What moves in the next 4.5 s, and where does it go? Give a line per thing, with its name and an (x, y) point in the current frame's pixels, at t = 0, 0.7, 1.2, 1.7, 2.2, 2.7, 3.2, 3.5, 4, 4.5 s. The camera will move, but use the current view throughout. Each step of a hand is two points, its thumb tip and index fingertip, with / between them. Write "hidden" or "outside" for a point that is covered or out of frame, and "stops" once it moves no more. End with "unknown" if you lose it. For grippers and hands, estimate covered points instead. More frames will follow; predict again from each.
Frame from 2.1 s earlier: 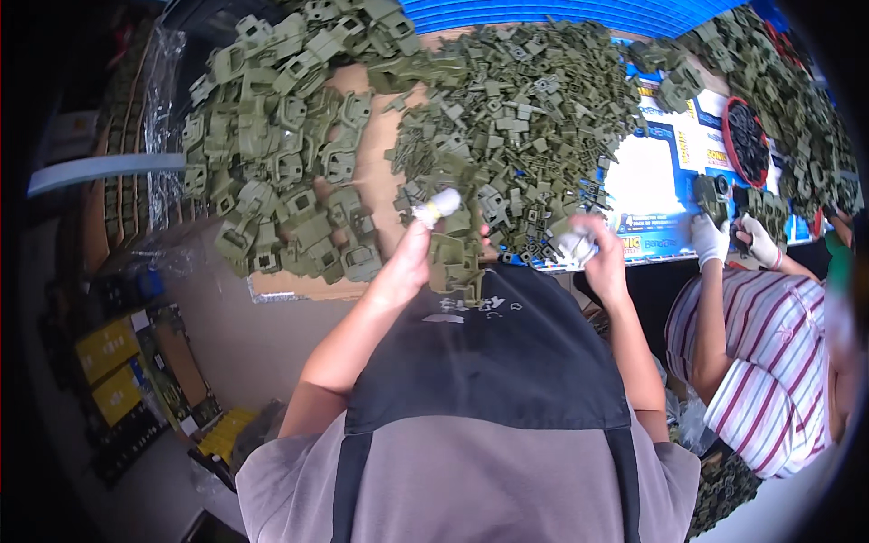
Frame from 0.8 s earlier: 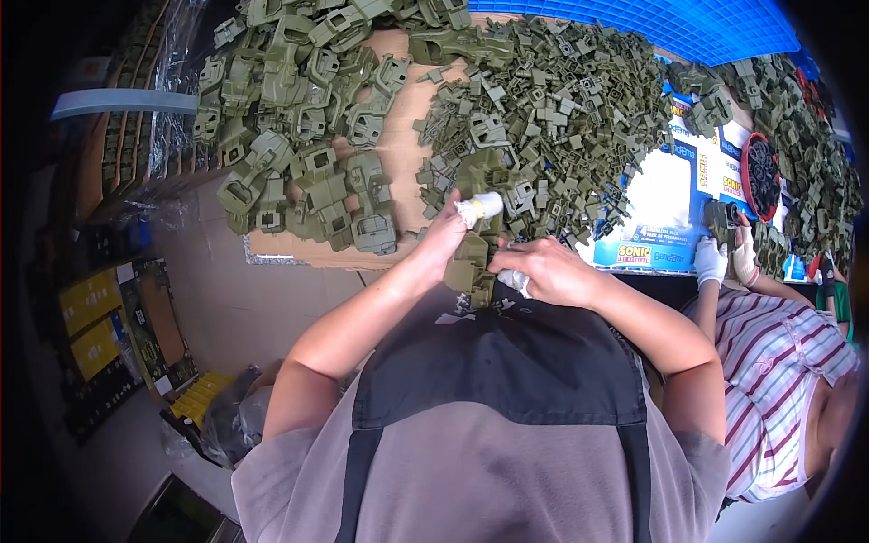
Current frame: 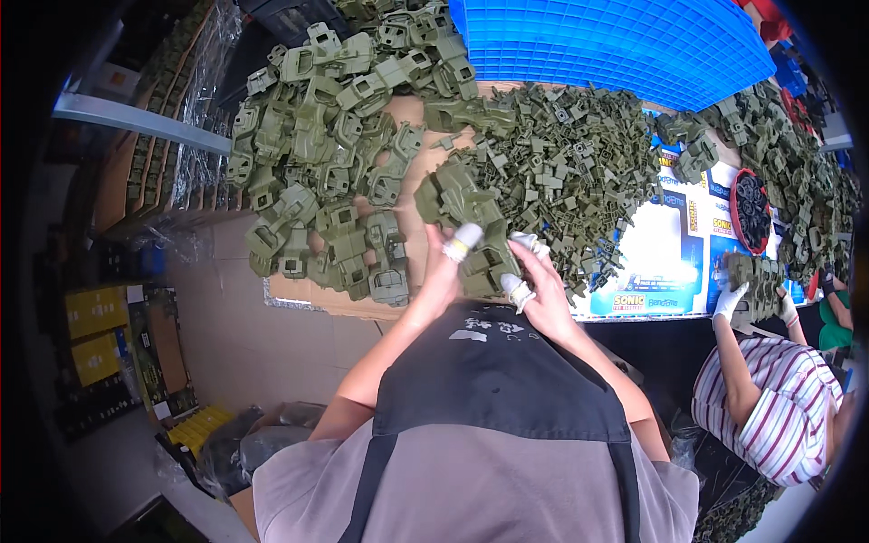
olive plastic toy body half: (455, 231) (471, 242) (494, 299) (491, 282) (494, 279) (540, 241) (554, 286) (554, 276) (708, 225) hidden
olive plastic toy body half: (475, 224) (471, 232) (494, 290) (491, 273) (494, 270) (549, 240) (561, 278) (560, 265) (705, 221) hidden
olive plastic toy body half: (348, 251) (348, 251) (348, 251) (348, 251) (348, 251) (348, 251) (348, 251) (348, 251) (331, 257) (345, 217)
olive plastic toy body half: hidden hidden hidden hidden hidden hidden hidden hidden (330, 248) (344, 209)
left hand: (465, 231)/(439, 204) (440, 237)/(359, 187) (489, 314)/(508, 271) (460, 297)/(460, 236) (488, 311)/(491, 259) (526, 273)/(496, 193) (513, 314)/(535, 253) (503, 313)/(502, 245) (372, 231)/(319, 214) (356, 244)/(335, 221)
right hand: (506, 280)/(511, 242) (509, 269)/(507, 229) (516, 302)/(506, 278) (542, 303)/(539, 272) (497, 304)/(490, 250) (546, 257)/(561, 197) (565, 306)/(556, 258) (575, 300)/(577, 258) (669, 218)/(682, 206) (566, 174)/(567, 147)

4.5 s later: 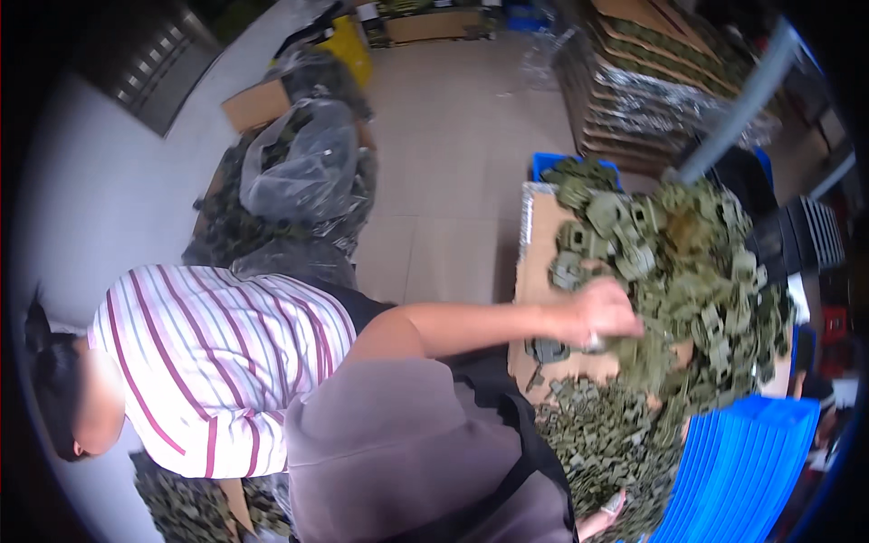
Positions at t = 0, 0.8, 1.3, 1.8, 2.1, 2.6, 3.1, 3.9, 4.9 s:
olive plastic toy body half: (645, 346) (608, 444) (587, 466) (599, 407) (611, 396) (579, 434) (584, 456) (571, 456) (560, 433)
olive plastic toy body half: (652, 346) (617, 442) (589, 474) (576, 471) (608, 459) stops
small olive plastic insert: hidden hidden hidden hidden hidden (558, 517) (590, 487) (572, 468) hidden
left hand: (613, 340)/(639, 328) (620, 409)/(648, 377) (576, 424)/(616, 457) (586, 404)/(603, 394) (619, 377)/(613, 394) (599, 425)/(602, 416) (582, 468)/(606, 462) (554, 468)/(583, 462) (589, 420)/(574, 434)
right hand: (616, 484)/(634, 483) (612, 459)/(631, 451) (587, 478)/(619, 473) (548, 466)/(593, 477) (547, 495)/(568, 501) (542, 513)/(555, 520) (573, 497)/(589, 495) (549, 486)/(574, 473) (541, 515)/(552, 513)

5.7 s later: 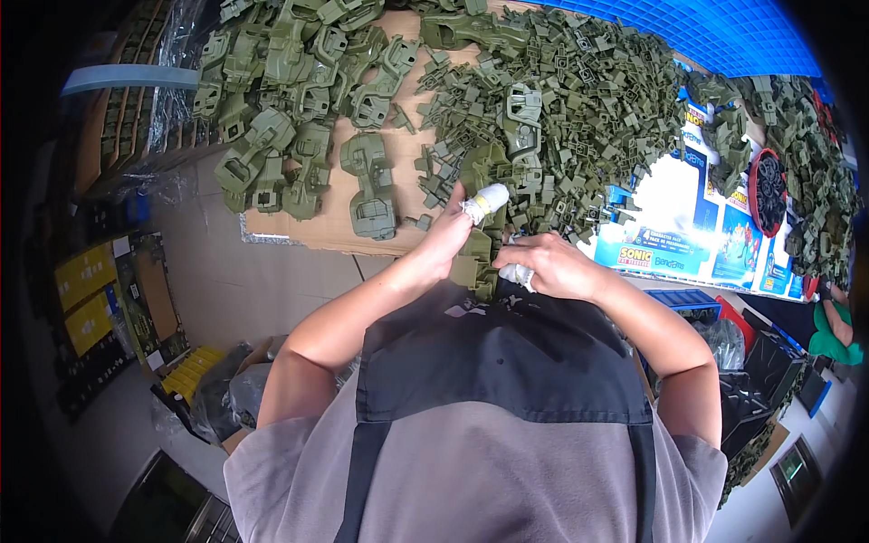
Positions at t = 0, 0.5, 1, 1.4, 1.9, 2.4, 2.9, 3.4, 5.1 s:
olive plastic toy body half: (478, 231) (417, 184) (450, 161) (454, 166) (441, 172) (515, 238) (506, 256) (504, 257) (558, 262)
olive plastic toy body half: (523, 140) (523, 143) (486, 149) (483, 157) (452, 162) (514, 225) (508, 244) (507, 245) (562, 252)
left hand: (485, 200)/(483, 183) (395, 146)/(429, 149) (461, 161)/(431, 124) (489, 188)/(437, 131) (452, 170)/(423, 138) (513, 244)/(542, 177) (496, 259)/(522, 217) (493, 260)/(524, 216) (493, 249)/(517, 182)
right hand: (524, 270)/(502, 263) (518, 186)/(533, 134) (501, 210)/(510, 149) (502, 225)/(519, 148) (492, 227)/(508, 147) (535, 241)/(533, 192) (533, 256)/(523, 226) (536, 259)/(526, 230) (560, 256)/(566, 185)

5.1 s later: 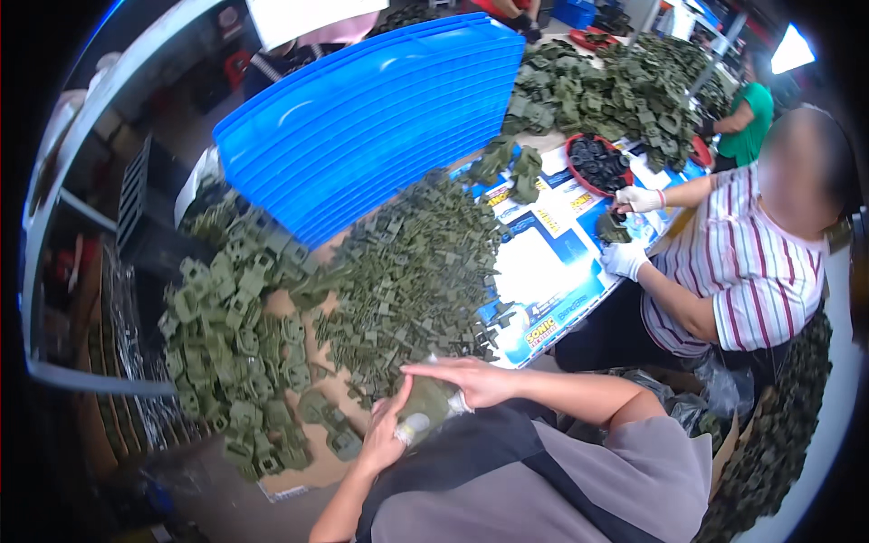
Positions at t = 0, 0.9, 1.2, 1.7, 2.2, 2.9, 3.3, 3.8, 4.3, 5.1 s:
olive plastic toy body half: (426, 405) (544, 234) (543, 208) (525, 224) stops
olive plastic toy body half: (430, 396) (543, 229) (541, 203) (526, 220) stops
olive plastic toy body half: (330, 424) (330, 424) (334, 413) (355, 392) (327, 408) (385, 401) (387, 404) (392, 408) (376, 398) (408, 414)
olive plastic toy body half: hidden hidden (328, 409) (361, 383) (386, 329) (377, 334) stops
small olive plastic insert: hidden hidden hidden hidden hidden (397, 356) (406, 367) (407, 377) hidden hidden
small olive plastic insert: hidden hidden hidden hidden hidden hidden hidden hidden (506, 313) (424, 423)
left hand: (414, 419)/(394, 372) (342, 396)/(303, 384) (364, 427)/(320, 425) (376, 418)/(320, 402) (326, 423)/(320, 397) (387, 388)/(379, 355) (395, 396)/(388, 366) (412, 410)/(400, 376) (354, 382)/(373, 374) (394, 389)/(399, 381)
right hand: (449, 394)/(408, 358) (563, 242)/(556, 241) (556, 226)/(578, 212) (381, 415)/(365, 364) (409, 362)/(404, 310) (421, 361)/(407, 351) (434, 369)/(414, 364) (439, 379)/(411, 372) (517, 322)/(513, 314) (443, 423)/(430, 426)

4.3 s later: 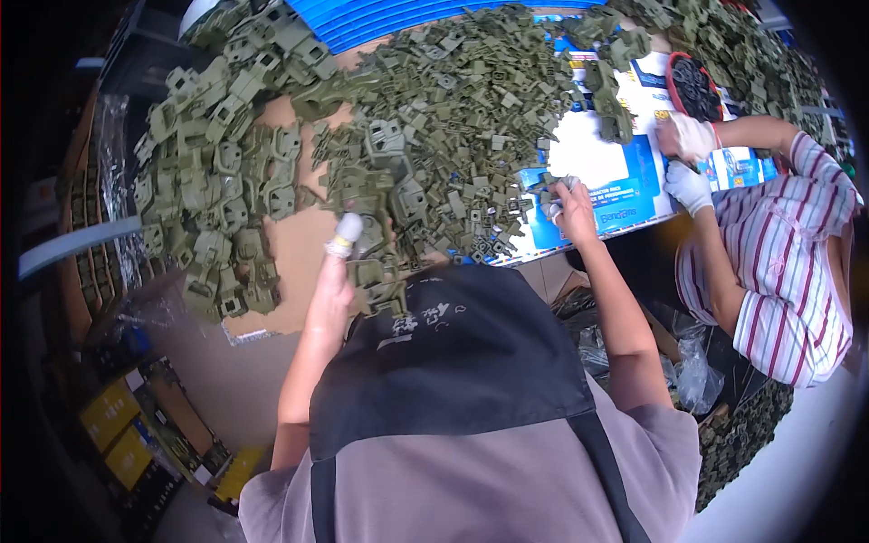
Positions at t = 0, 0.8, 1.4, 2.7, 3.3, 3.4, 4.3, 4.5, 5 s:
olive plastic toy body half: (369, 244) (394, 277) (313, 240) (413, 286) (414, 290) (412, 290) (364, 293) (380, 293) (359, 253)
olive plastic toy body half: (398, 174) (398, 174) (399, 166) (419, 267) (419, 273) (417, 273) (366, 279) (383, 278) (376, 236)
small olive plastic insert: (547, 189) (420, 292) hidden hidden hidden hidden hidden hidden hidden
left hand: (347, 219)/(373, 212) (393, 239)/(402, 228) (311, 232)/(302, 211) (422, 286)/(428, 227) (426, 286)/(428, 243) (423, 289)/(428, 248) (399, 300)/(375, 245) (402, 296)/(383, 242) (408, 258)/(346, 180)
right hand: (555, 204)/(556, 193) (443, 299)/(426, 298) (424, 196)/(414, 148) (475, 261)/(434, 237) (471, 274)/(436, 247) (467, 276)/(437, 250) (389, 295)/(363, 247) (409, 284)/(365, 237) (416, 235)/(410, 153)

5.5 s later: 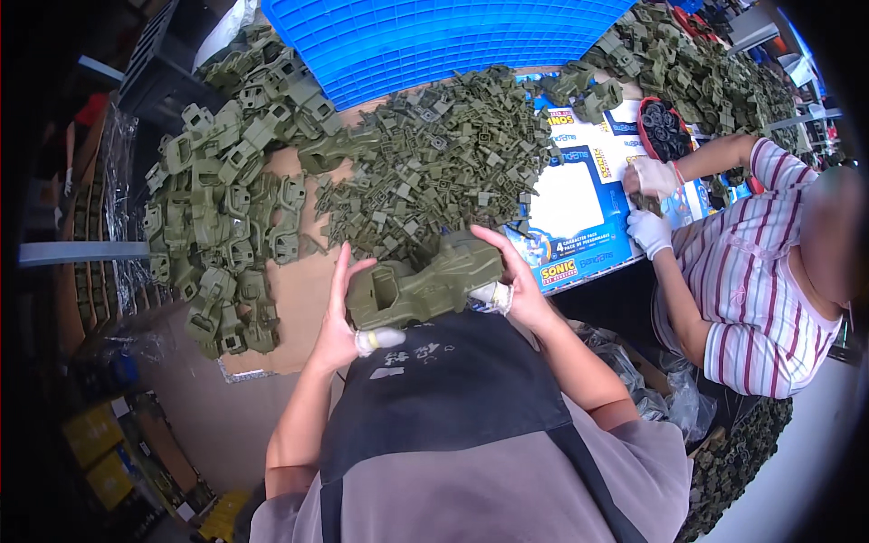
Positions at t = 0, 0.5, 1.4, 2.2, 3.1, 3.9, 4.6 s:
olive plastic toy body half: (424, 286) (547, 138) (568, 109) stops
olive plastic toy body half: (426, 274) (548, 131) (571, 104) stops
olive plastic toy body half: hidden hidden (364, 300) (319, 278) (388, 293) (387, 311) (390, 310)
olive plastic toy body half: (287, 217) (287, 217) (384, 298) (416, 193) (382, 203) stops
small olive plastic insert: hidden hidden hidden hidden (450, 240) (418, 266) (419, 274)
left hand: (403, 336)/(345, 245) (336, 253)/(285, 222) (309, 284)/(312, 270) (320, 291)/(293, 260) (384, 280)/(391, 237) (401, 294)/(405, 255) (409, 319)/(408, 266)
right hand: (468, 294)/(475, 226) (577, 174)/(569, 161) (408, 276)/(372, 273) (442, 228)/(446, 179) (474, 250)/(460, 235) (439, 276)/(427, 262) (442, 282)/(425, 269)

